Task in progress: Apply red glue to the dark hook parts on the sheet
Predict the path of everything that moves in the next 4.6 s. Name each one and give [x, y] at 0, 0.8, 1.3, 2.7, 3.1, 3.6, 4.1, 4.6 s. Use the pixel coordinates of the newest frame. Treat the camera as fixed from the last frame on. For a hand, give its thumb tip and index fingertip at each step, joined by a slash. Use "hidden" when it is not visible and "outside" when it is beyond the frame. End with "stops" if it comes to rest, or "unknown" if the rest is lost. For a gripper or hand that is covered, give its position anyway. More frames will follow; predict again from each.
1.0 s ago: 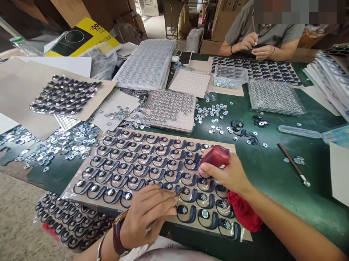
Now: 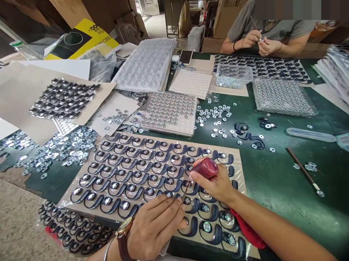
red glue bottle: [204, 170] [207, 167] [207, 168] [208, 153] [207, 155] [209, 153] stops
thin pointed stick tool: [182, 203] [182, 202] [177, 198] [185, 180] stops
left hand: [181, 222]/[186, 211] [180, 220]/[186, 210] [174, 209]/[183, 203] [187, 195]/[191, 186] [188, 197]/[192, 187] [186, 198]/[191, 188] [186, 196]/[191, 187] [187, 193]/[192, 186]
right hand: [192, 174]/[194, 170] [195, 170]/[197, 173] [195, 172]/[197, 176] [197, 157]/[198, 155] [195, 159]/[197, 156] [197, 156]/[198, 155] [199, 155]/[200, 153] [198, 153]/[201, 160]

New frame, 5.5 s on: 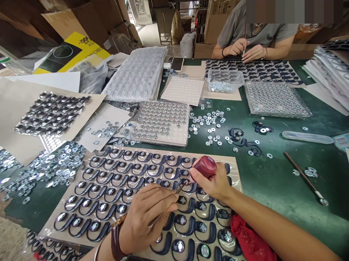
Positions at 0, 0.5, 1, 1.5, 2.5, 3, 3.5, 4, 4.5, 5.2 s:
red glue bottle: [204, 167] [208, 162] [204, 155] [200, 158] [204, 156] [202, 156] [204, 156] [200, 159] [208, 145] [200, 145]
thin pointed stick tool: [172, 195] [163, 197] [177, 187] [181, 189] [181, 187] [182, 187] [179, 184] [173, 181] [173, 182] [184, 173]
left hand: [171, 205]/[181, 201] [166, 196]/[175, 195] [176, 201]/[185, 192] [184, 207]/[187, 195] [183, 206]/[187, 195] [183, 205]/[187, 195] [175, 198]/[184, 192] [170, 189]/[180, 186] [172, 191]/[182, 185] [186, 186]/[190, 178]
right hand: [191, 171]/[193, 174] [195, 168]/[196, 167] [192, 158]/[193, 158] [188, 164]/[190, 160] [193, 157]/[195, 161] [191, 157]/[194, 160] [192, 158]/[193, 163] [188, 164]/[189, 162] [198, 150]/[198, 149] [189, 147]/[191, 148]

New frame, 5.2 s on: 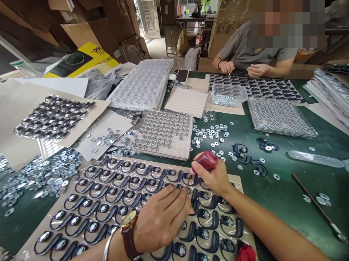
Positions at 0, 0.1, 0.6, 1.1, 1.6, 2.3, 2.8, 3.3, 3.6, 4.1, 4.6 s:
red glue bottle: [205, 162] [204, 162] [205, 162] [208, 161] [209, 160] [207, 162] [216, 155] [245, 169] [238, 170] stops
thin pointed stick tool: [187, 193] [187, 193] [187, 193] [186, 192] [184, 192] [170, 188] [169, 186] [214, 193] stops
left hand: [188, 210]/[193, 200] [188, 210]/[193, 200] [189, 211]/[193, 201] [189, 210]/[192, 201] [183, 207]/[192, 200] [177, 187]/[185, 185] [176, 185]/[184, 183] [216, 213]/[221, 203] [216, 214]/[220, 205] [217, 214]/[220, 205] [216, 208]/[223, 204]
right hand: [193, 164]/[194, 164] [192, 165]/[194, 165] [193, 162]/[195, 163] [196, 161]/[198, 163] [196, 160]/[199, 167] [196, 163]/[197, 169] [205, 159]/[204, 161] [232, 167]/[233, 165] [225, 168]/[225, 167] [221, 168]/[223, 167] [224, 166]/[225, 168]

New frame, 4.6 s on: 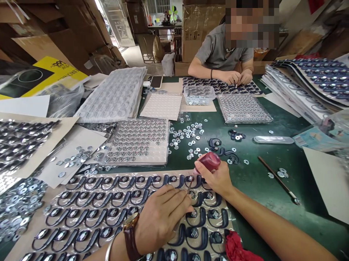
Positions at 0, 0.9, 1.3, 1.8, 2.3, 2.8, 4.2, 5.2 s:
red glue bottle: [208, 163] [210, 162] [211, 163] [207, 165] [216, 172] [209, 181] [213, 178] [213, 180]
thin pointed stick tool: [188, 191] [185, 190] [184, 190] [171, 190] [182, 210] [190, 213] [189, 214] [186, 211]
left hand: [189, 208]/[196, 201] [184, 203]/[193, 197] [183, 202]/[192, 196] [178, 189]/[186, 187] [175, 223]/[187, 215] [190, 248]/[195, 230] [190, 245]/[195, 228] [183, 230]/[192, 222]
right hand: [197, 164]/[199, 166] [198, 162]/[201, 170] [198, 163]/[201, 171] [196, 166]/[197, 170] [202, 175]/[205, 176] [197, 187]/[198, 181] [201, 179]/[203, 182] [201, 181]/[202, 184]

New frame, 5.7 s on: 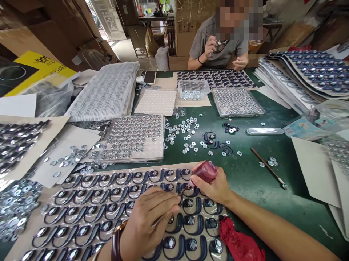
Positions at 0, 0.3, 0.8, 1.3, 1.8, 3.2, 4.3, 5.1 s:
red glue bottle: [204, 173] [211, 169] [209, 187] [206, 187] [208, 185] [209, 186] [211, 205] [209, 202]
thin pointed stick tool: [176, 198] [175, 204] [186, 229] [187, 230] [188, 228] [181, 222] [189, 253] [189, 252]
left hand: [173, 208]/[183, 203] [172, 220]/[183, 214] outside/[193, 242] outside/[195, 247] outside/[195, 247] [175, 237]/[188, 230] outside outside
right hand: [192, 179]/[194, 176] [199, 176]/[200, 175] [197, 192]/[197, 187] [194, 193]/[194, 188] [197, 189]/[197, 187] [197, 191]/[197, 193] [199, 214]/[198, 204] [196, 211]/[197, 202]

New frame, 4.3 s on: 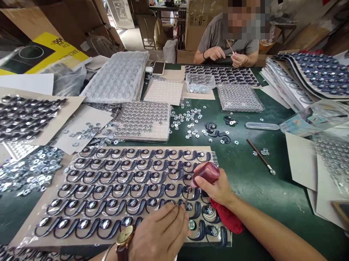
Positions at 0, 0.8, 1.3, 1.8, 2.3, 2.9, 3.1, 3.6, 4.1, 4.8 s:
red glue bottle: [207, 174] [205, 173] [207, 173] [205, 172] [207, 172] [205, 176] [210, 174] [210, 192] [206, 193] [207, 190]
thin pointed stick tool: [185, 205] [186, 204] [186, 204] [186, 204] [183, 204] [179, 200] [176, 202] [177, 236] [180, 241] [181, 238]
left hand: [186, 234]/[190, 219] [186, 234]/[191, 218] [186, 231]/[190, 217] [186, 231]/[190, 217] [178, 223]/[189, 215] [175, 212]/[186, 208] [176, 212]/[185, 207] [178, 253]/[185, 241] [186, 258]/[190, 245] [183, 256]/[190, 243]
right hand: [196, 179]/[196, 174] [194, 178]/[195, 173] [195, 178]/[196, 174] [195, 176]/[196, 173] [197, 175]/[198, 181] [193, 182]/[195, 179] [199, 180]/[199, 175] [198, 199]/[198, 190] [194, 201]/[195, 194] [195, 194]/[195, 190]

